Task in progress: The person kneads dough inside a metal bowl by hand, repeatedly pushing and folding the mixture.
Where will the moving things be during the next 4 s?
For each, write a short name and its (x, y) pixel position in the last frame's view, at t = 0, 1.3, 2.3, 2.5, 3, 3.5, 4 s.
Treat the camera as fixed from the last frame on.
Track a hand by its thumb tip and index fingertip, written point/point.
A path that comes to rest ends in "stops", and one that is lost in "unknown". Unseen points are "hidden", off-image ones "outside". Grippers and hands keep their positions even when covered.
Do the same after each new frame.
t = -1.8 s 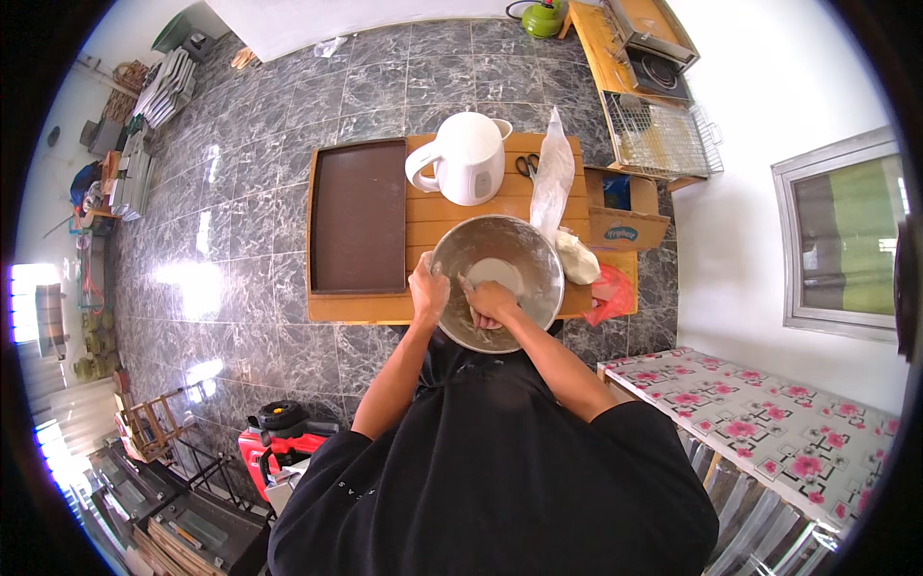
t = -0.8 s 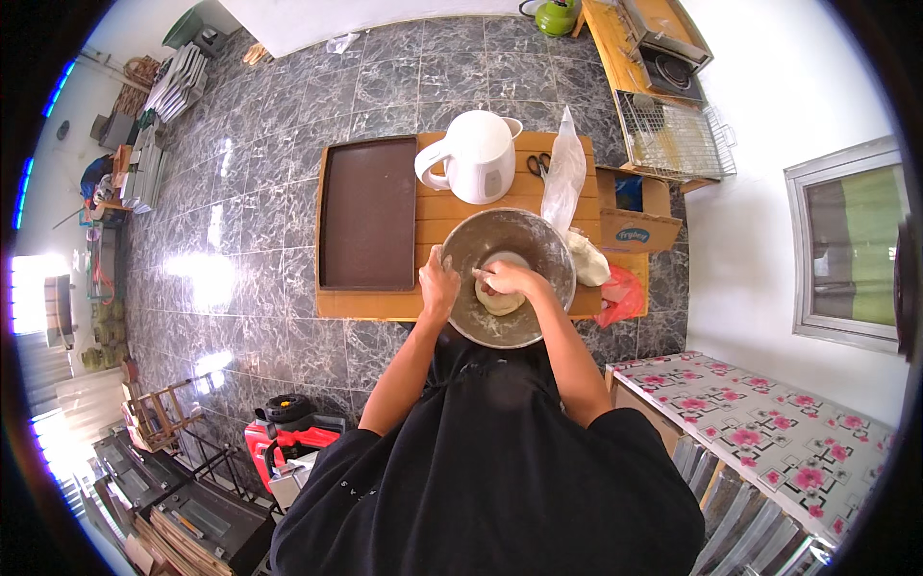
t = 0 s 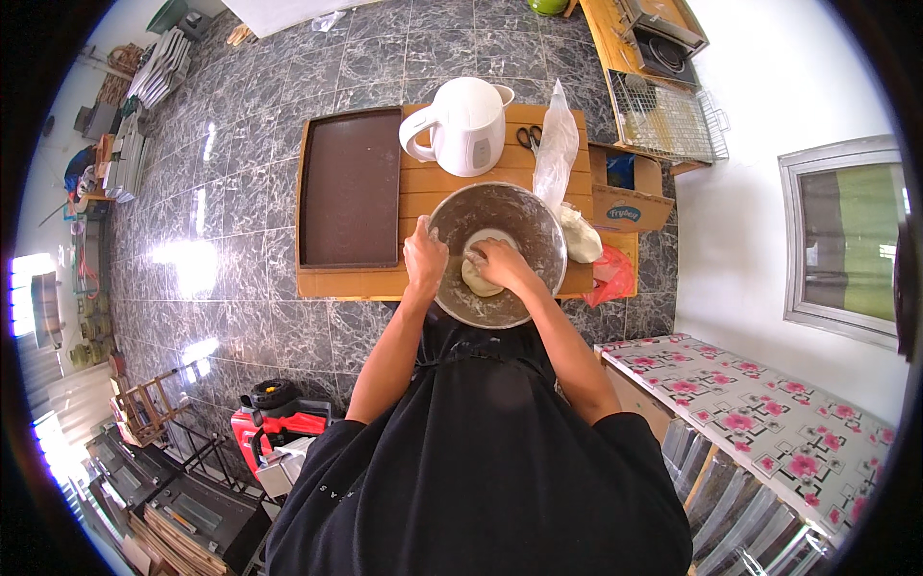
pale kneaded dough ball: (480, 275) (497, 305) (486, 291) (484, 289) (487, 286) (490, 285) (471, 284)
left hand: (433, 239)/(427, 217) (436, 239)/(431, 225) (439, 240)/(438, 229) (440, 237)/(438, 229) (441, 240)/(438, 227) (444, 240)/(441, 225) (431, 261)/(415, 233)
right hand: (473, 260)/(474, 252) (475, 290)/(502, 321) (466, 255)/(474, 279) (464, 251)/(471, 269) (472, 229)/(470, 252) (493, 223)/(488, 223) (465, 286)/(457, 259)

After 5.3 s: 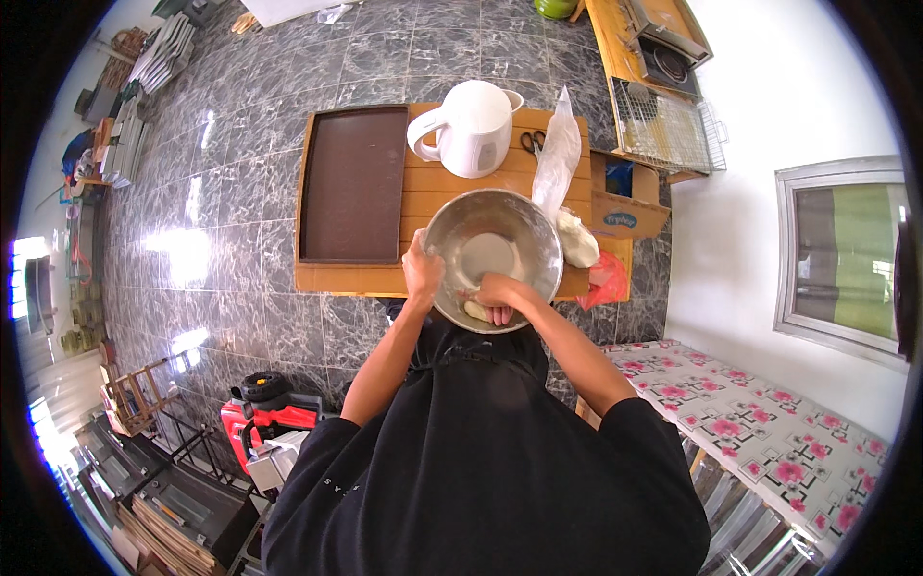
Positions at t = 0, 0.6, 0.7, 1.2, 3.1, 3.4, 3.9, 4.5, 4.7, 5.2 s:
pale kneaded dough ball: (483, 308) (479, 292) (476, 289) (476, 280) (469, 296) (469, 289) (471, 278) (469, 269) (470, 270) (467, 281)
right hand: (459, 294)/(494, 317) (464, 252)/(478, 274) (464, 247)/(478, 271) (480, 293)/(472, 268) (458, 265)/(463, 294) (460, 257)/(461, 286) (472, 237)/(475, 255) (467, 271)/(465, 257) (475, 252)/(475, 233) (463, 271)/(465, 261)

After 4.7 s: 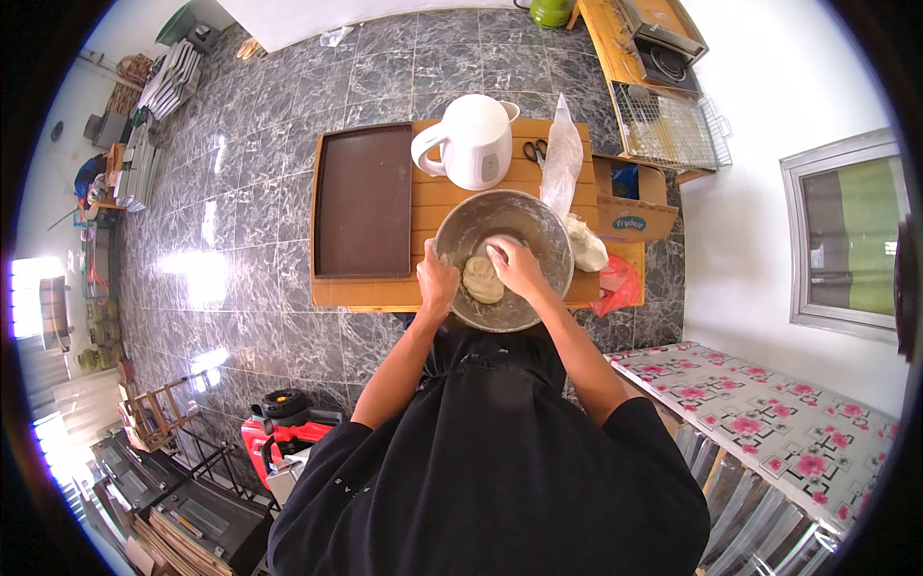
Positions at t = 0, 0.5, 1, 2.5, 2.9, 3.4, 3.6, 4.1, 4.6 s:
pale kneaded dough ball: (483, 279) (480, 290) (493, 309) (480, 291) (487, 282) (482, 281) (482, 287) (505, 290) (506, 304)
right hand: (487, 262)/(486, 243) (476, 281)/(478, 271) (488, 305)/(507, 317) (481, 241)/(485, 262) (478, 247)/(475, 259) (476, 268)/(478, 241) (468, 293)/(463, 262) (507, 293)/(517, 283) (488, 300)/(515, 324)

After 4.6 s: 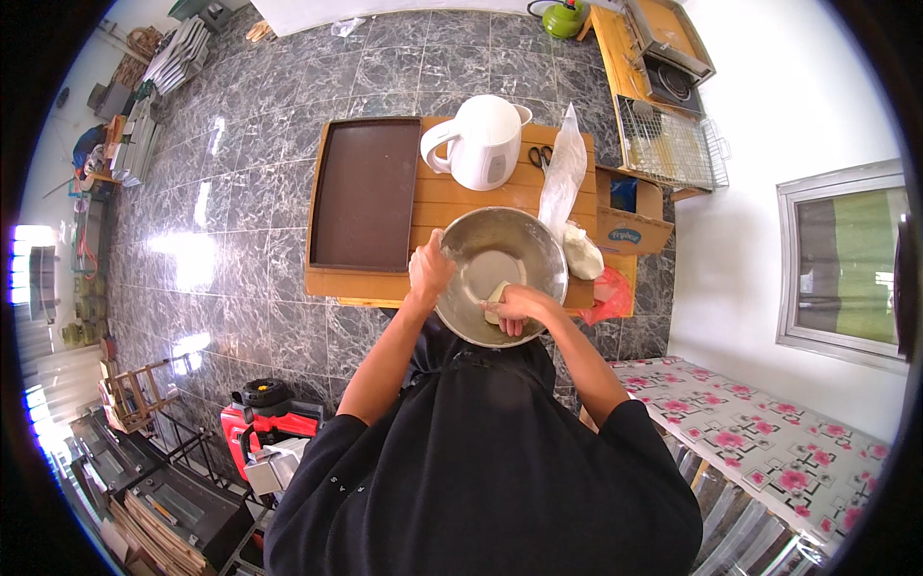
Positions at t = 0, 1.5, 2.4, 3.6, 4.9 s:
pale kneaded dough ball: (500, 305) (489, 300) (479, 296) (478, 300) (477, 289)
left hand: (445, 255)/(442, 233) (449, 252)/(446, 234) (442, 253)/(435, 229) (443, 259)/(442, 240) (439, 283)/(434, 265)
right hand: (482, 300)/(508, 326) (463, 277)/(482, 289) (472, 280)/(476, 292) (476, 265)/(475, 286) (463, 278)/(466, 263)

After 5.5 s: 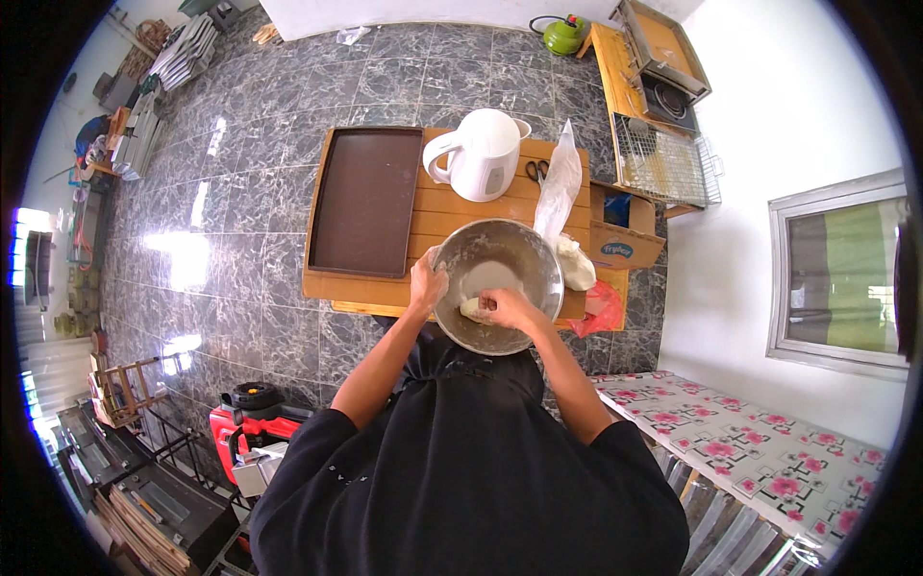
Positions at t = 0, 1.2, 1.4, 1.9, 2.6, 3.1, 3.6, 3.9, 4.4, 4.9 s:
pale kneaded dough ball: (477, 310) (476, 312) (473, 307) (475, 302) (476, 291) (475, 301) (478, 329) (476, 332) (473, 322) (474, 300)
right hand: (477, 313)/(484, 306) (473, 278)/(477, 311) (479, 266)/(478, 293) (480, 252)/(479, 272) (479, 280)/(488, 257) (474, 295)/(482, 285) (459, 323)/(479, 345) (462, 315)/(474, 351) (465, 288)/(469, 330) (489, 262)/(487, 282)

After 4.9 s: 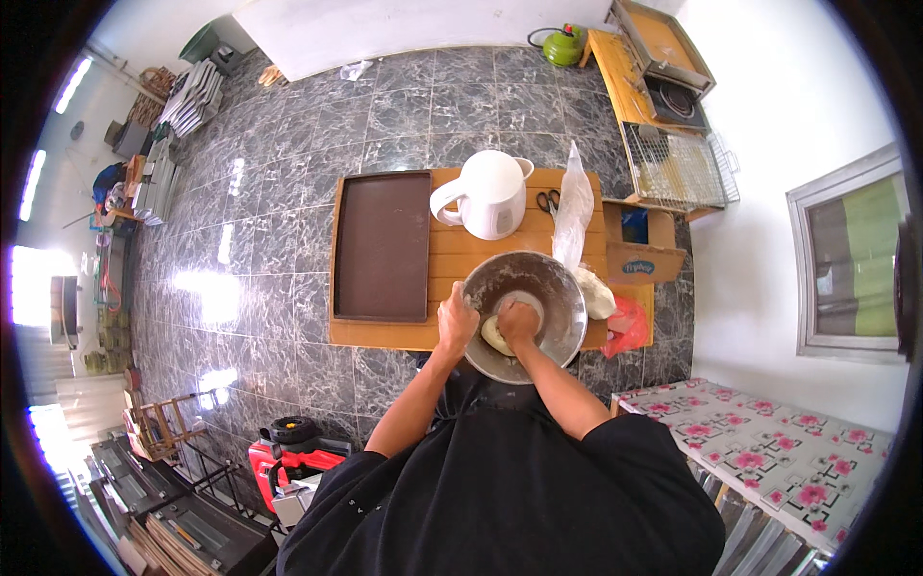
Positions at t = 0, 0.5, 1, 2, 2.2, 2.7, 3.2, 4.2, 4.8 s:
large metal mixing bowl: (522, 317) (528, 315) (518, 312) (506, 308) (507, 308) (511, 320) (511, 319) (513, 313) (509, 312)
right hand: (511, 295)/(510, 315) (527, 290)/(514, 296) (482, 336)/(483, 314) (502, 336)/(509, 326) (505, 336)/(514, 329) (494, 345)/(506, 344) (475, 336)/(484, 325) (483, 328)/(485, 304) (500, 313)/(507, 314)

